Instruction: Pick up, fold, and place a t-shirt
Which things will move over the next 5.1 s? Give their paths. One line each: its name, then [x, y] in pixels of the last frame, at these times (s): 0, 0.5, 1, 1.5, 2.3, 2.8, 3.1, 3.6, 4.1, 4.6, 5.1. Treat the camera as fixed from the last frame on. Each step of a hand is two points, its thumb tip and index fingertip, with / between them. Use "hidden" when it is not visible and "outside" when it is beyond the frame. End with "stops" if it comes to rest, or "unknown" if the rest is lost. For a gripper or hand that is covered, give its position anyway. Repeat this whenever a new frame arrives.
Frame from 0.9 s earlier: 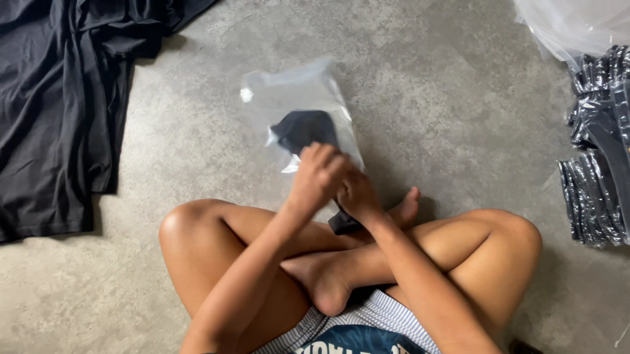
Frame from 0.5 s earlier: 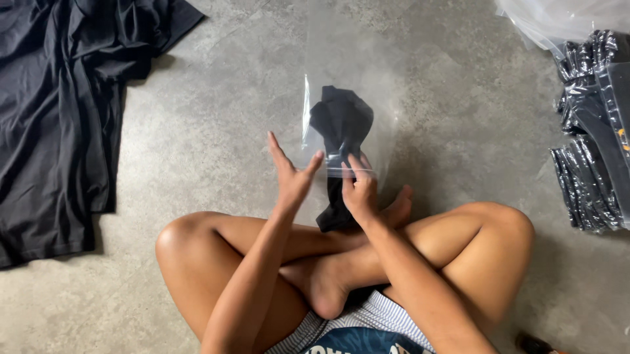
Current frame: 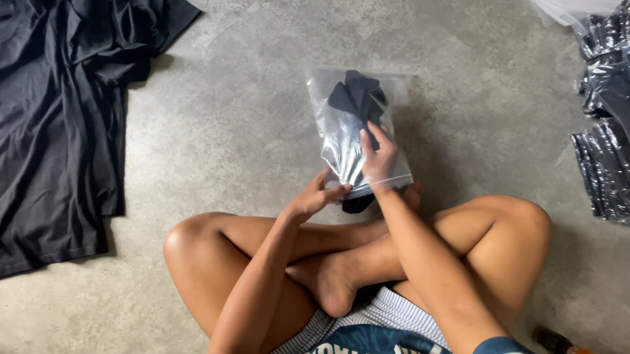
folded black t-shirt: [356, 128] [348, 136] [356, 134] [356, 127] [353, 98] [354, 104] [341, 101] [338, 101] [336, 111] stops
clear plastic zip bag: [358, 130] [351, 133] [358, 134] [355, 131] [349, 108] [351, 113] [339, 110] [338, 106] [337, 107] [335, 114] [336, 118]
left hand: [355, 186]/[346, 163] [355, 212]/[351, 207] [343, 177]/[334, 149] [351, 124]/[350, 102] [327, 140]/[318, 113] [332, 167]/[323, 141] [327, 167]/[317, 141] [338, 186]/[323, 159] [296, 170]/[264, 152] [293, 181]/[248, 154] [292, 180]/[251, 156]
right hand: [363, 131]/[368, 123] [373, 135]/[381, 122] [373, 160]/[390, 139] [333, 189]/[356, 167] [344, 151]/[360, 129] [343, 172]/[359, 148] [341, 169]/[351, 143] [344, 164]/[353, 139] [367, 179]/[376, 156] [319, 194]/[302, 181] [306, 197]/[294, 183]

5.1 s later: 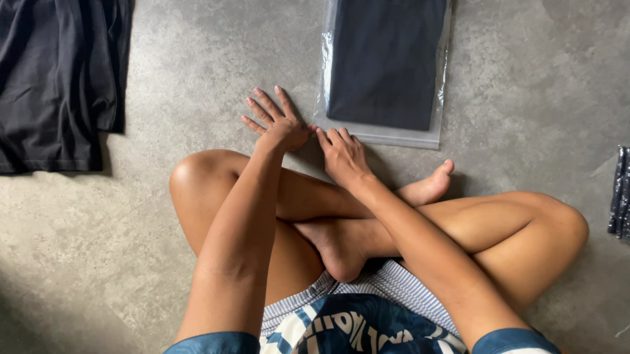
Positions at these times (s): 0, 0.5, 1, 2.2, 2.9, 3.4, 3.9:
folded black t-shirt: [386, 57] [386, 57] [386, 57] [386, 57] [470, 69] outside outside
clear plastic zip bag: [385, 65] [386, 73] [386, 73] [382, 54] [449, 77] outside outside
left hand: [318, 127]/[277, 89] [320, 127]/[277, 88] [322, 128]/[279, 88] [314, 118]/[299, 119] [376, 129]/[381, 118] outside outside
right hand: [328, 149]/[317, 131] [356, 150]/[349, 135] [426, 145]/[430, 155] [427, 133]/[425, 138] [525, 127]/[527, 133] outside outside

